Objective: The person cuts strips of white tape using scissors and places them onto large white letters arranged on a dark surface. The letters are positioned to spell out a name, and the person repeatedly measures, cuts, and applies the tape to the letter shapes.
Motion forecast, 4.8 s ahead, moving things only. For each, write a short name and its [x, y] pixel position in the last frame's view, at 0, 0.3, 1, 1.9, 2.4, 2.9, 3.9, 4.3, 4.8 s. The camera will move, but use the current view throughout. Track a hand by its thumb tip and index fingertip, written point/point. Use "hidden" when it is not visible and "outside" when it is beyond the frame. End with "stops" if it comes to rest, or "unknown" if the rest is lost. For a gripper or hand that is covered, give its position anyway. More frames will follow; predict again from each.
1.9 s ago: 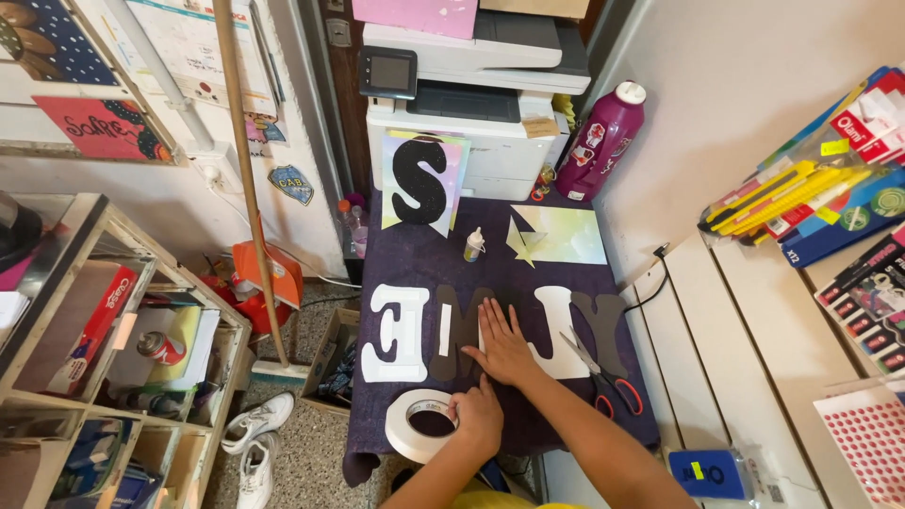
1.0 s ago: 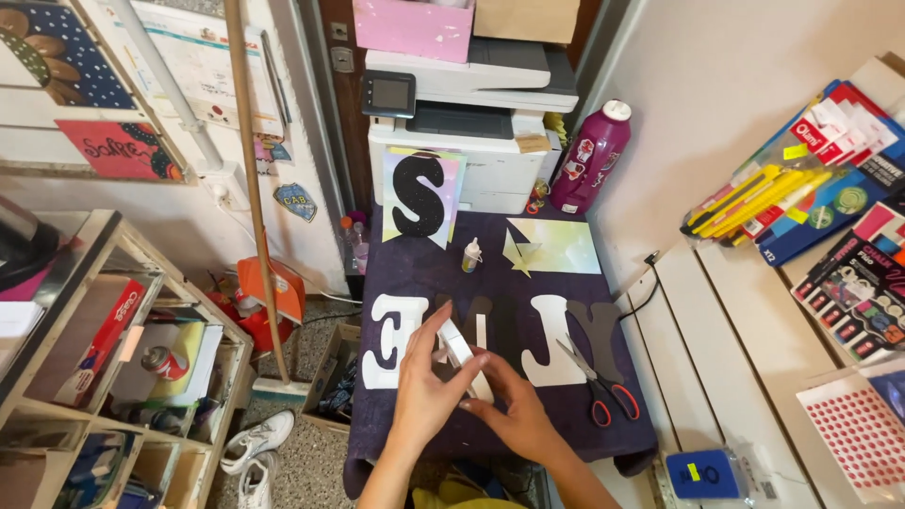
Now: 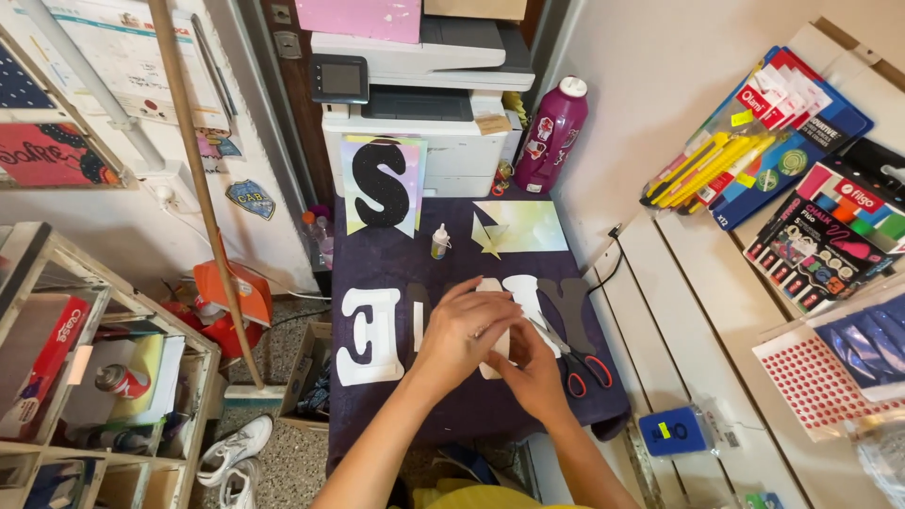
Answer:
roll of white tape: [493, 328] [497, 345] [468, 318] [451, 298] [464, 327] [464, 348] [469, 364] stops
red and black scissors: [571, 359] [571, 359] [569, 350] [580, 346] [571, 315] [554, 319] [536, 352] [538, 356] [542, 359]
left hand: [513, 318]/[522, 314] [508, 342]/[523, 295] [462, 322]/[458, 277] [462, 314]/[452, 259] [479, 336]/[463, 271] [499, 345]/[490, 280] [484, 363]/[491, 304] [484, 363]/[490, 310] [487, 368]/[482, 299]
right hand: [485, 350]/[494, 314] [489, 354]/[500, 312] [579, 369]/[590, 352] [589, 375]/[603, 368] [602, 341]/[583, 318] [591, 335]/[572, 322] [555, 370]/[556, 361] [556, 375]/[554, 367] [564, 391]/[554, 360]

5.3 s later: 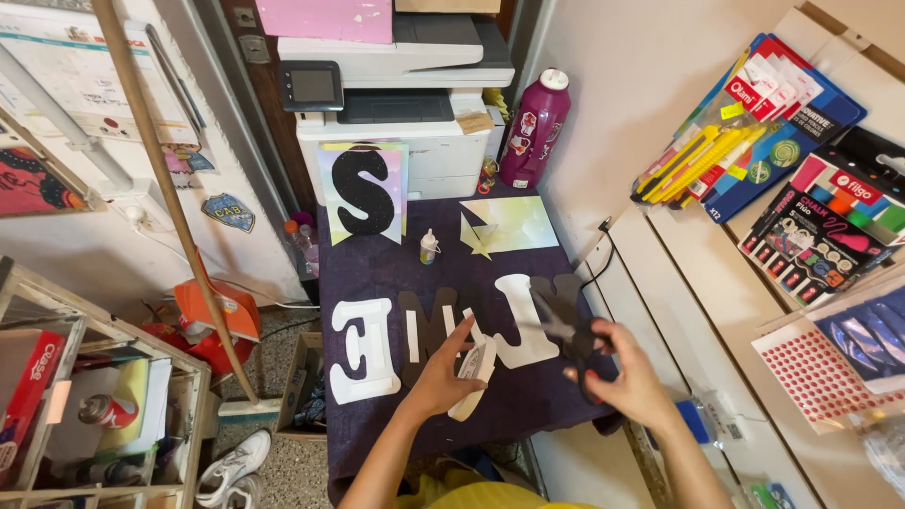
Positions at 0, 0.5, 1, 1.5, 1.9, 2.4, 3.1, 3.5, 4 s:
roll of white tape: [472, 379] [481, 369] [498, 358] [556, 357] stops
short white tape strip: [474, 327] [474, 316] [484, 331] [431, 357] [445, 354] [435, 345] [429, 344] stops
left hand: [485, 386]/[474, 316] [492, 376]/[460, 305] [500, 383]/[460, 311] [422, 378]/[399, 325] [438, 381]/[420, 326] [446, 366]/[440, 366] [435, 361]/[436, 366] stops
right hand: [573, 377]/[586, 335] [573, 366]/[586, 348] [508, 371]/[511, 344] [517, 379]/[522, 350] [452, 338]/[455, 341] [440, 330]/[443, 331] [433, 333]/[435, 331] [433, 331]/[435, 329] [431, 325]/[442, 313]

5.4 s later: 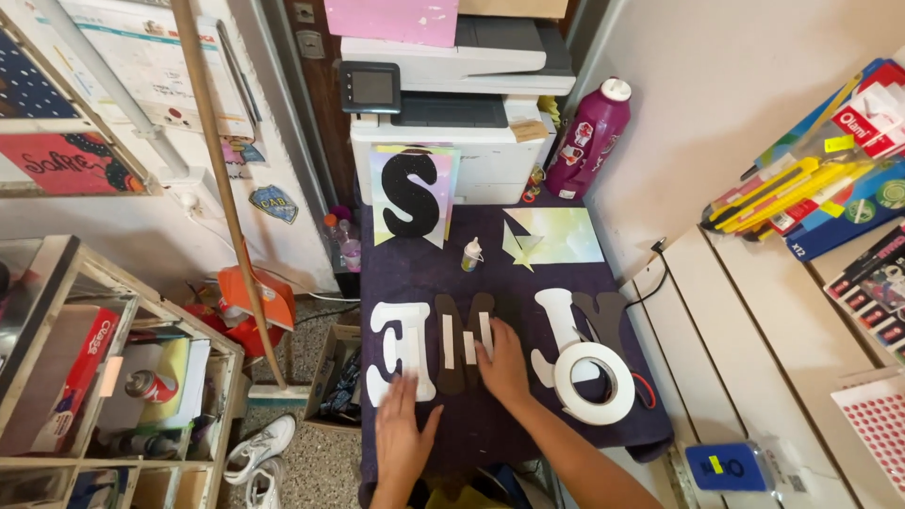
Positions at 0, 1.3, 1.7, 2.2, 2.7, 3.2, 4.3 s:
left hand: [440, 406]/[412, 371] [402, 399]/[390, 363] [403, 399]/[377, 381] [402, 404]/[392, 386] [389, 413]/[378, 393] [404, 375]/[393, 375] [407, 364]/[390, 364]
right hand: [478, 340]/[488, 317] [489, 327]/[488, 325] [481, 333]/[481, 331] [513, 348]/[522, 334] [513, 360]/[528, 348] [502, 353]/[511, 345] [505, 345]/[498, 327]

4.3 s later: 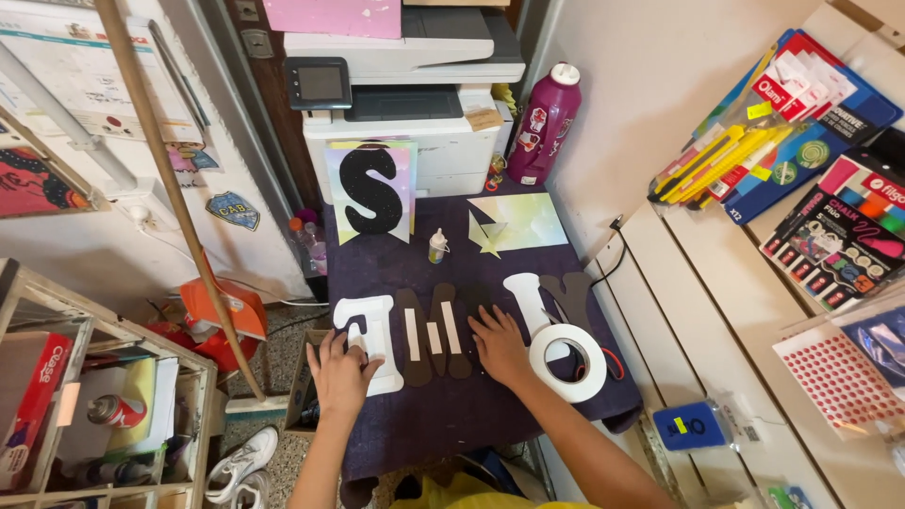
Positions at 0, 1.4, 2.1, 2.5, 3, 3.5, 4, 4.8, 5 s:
roll of white tape: [567, 362] [511, 367] [495, 397] [499, 404] [564, 350] [507, 362] [406, 376] [412, 387] [425, 403]
black letter I: [478, 318] hidden hidden hidden hidden [502, 351] stops
left hand: [380, 362]/[364, 364] [537, 390]/[533, 348] [510, 370]/[510, 368] [524, 370]/[516, 349] [495, 343]/[499, 294] [525, 386]/[501, 325] [417, 385]/[390, 348] [425, 392]/[398, 356] [433, 399]/[411, 356]
right hand: [476, 334]/[468, 317] [541, 369]/[516, 360] [504, 398]/[493, 370] [512, 392]/[508, 357] [591, 340]/[591, 321] [530, 365]/[514, 348] [494, 380]/[490, 362] [489, 384]/[484, 375] [489, 384]/[481, 375]

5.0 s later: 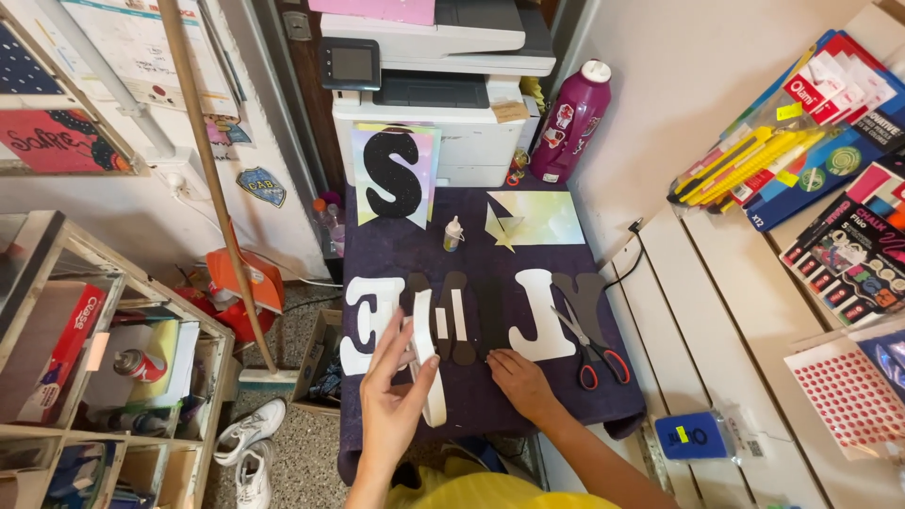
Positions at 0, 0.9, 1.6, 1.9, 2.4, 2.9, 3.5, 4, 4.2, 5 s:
roll of white tape: [426, 375] [470, 387] [480, 375] [476, 372] [460, 363] [455, 364] [456, 375] [457, 379] [459, 380] [446, 387]
red and black scissors: [591, 352] [591, 352] [591, 352] [591, 347] [594, 351] [573, 364] [554, 380] [557, 387] [562, 389] [595, 328]
longer white tape strip: hidden hidden hidden hidden hidden hidden hidden hidden [499, 327] [434, 300]
left hand: [431, 365]/[414, 322] [480, 374]/[464, 335] [499, 377]/[496, 343] [494, 374]/[490, 339] [478, 367]/[472, 330] [478, 388]/[476, 334] [485, 403]/[489, 345] [487, 412]/[493, 355] [491, 412]/[497, 355] [472, 410]/[452, 321]
right hand: [492, 368]/[485, 358] [482, 333]/[481, 333] [530, 315]/[529, 290] [598, 364]/[610, 349] [598, 370]/[610, 355] [587, 400]/[583, 364] [582, 403]/[577, 373] [593, 403]/[591, 388] [590, 405]/[605, 393] [596, 353]/[616, 335]

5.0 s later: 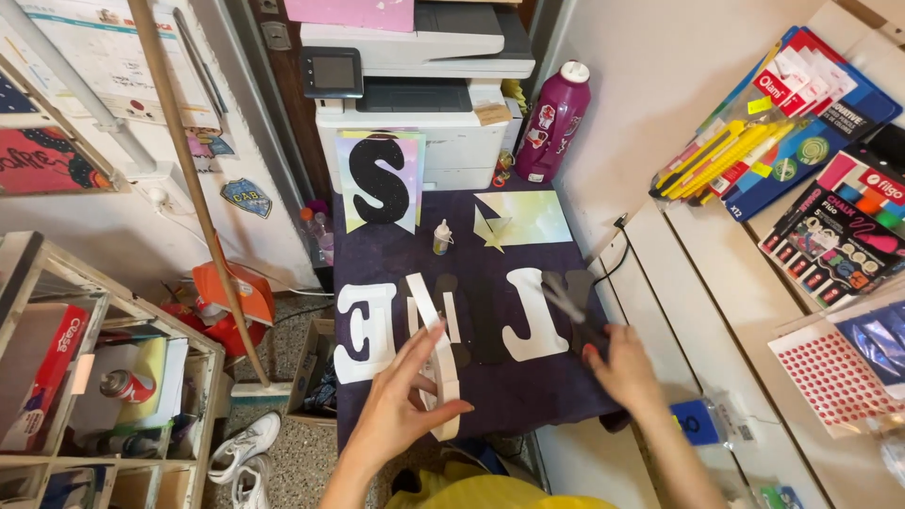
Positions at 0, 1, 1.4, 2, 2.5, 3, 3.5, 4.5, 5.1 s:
roll of white tape: [438, 387] [441, 397] [418, 415] [411, 410] [412, 409] [410, 412] [410, 417] [419, 410] [432, 391]
red and black scissors: [583, 322] [579, 343] [579, 343] [579, 343] [579, 343] [579, 343] [579, 343] [579, 343] [580, 328]
longer white tape strip: [423, 303] [511, 283] [485, 308] stops
left hand: [466, 410]/[442, 322] [470, 415]/[403, 321] [446, 425]/[374, 339] [437, 420]/[366, 336] [435, 420]/[366, 334] [437, 425]/[366, 338] [435, 425]/[365, 342] [439, 415]/[375, 337] [450, 403]/[394, 321]
right hand: [586, 348]/[605, 328] [516, 285]/[518, 285] [489, 310]/[498, 280] [484, 312]/[496, 294] [483, 311]/[491, 296] [488, 308]/[484, 300] [464, 305]/[468, 280] [516, 362]/[513, 343] [564, 350]/[573, 328]

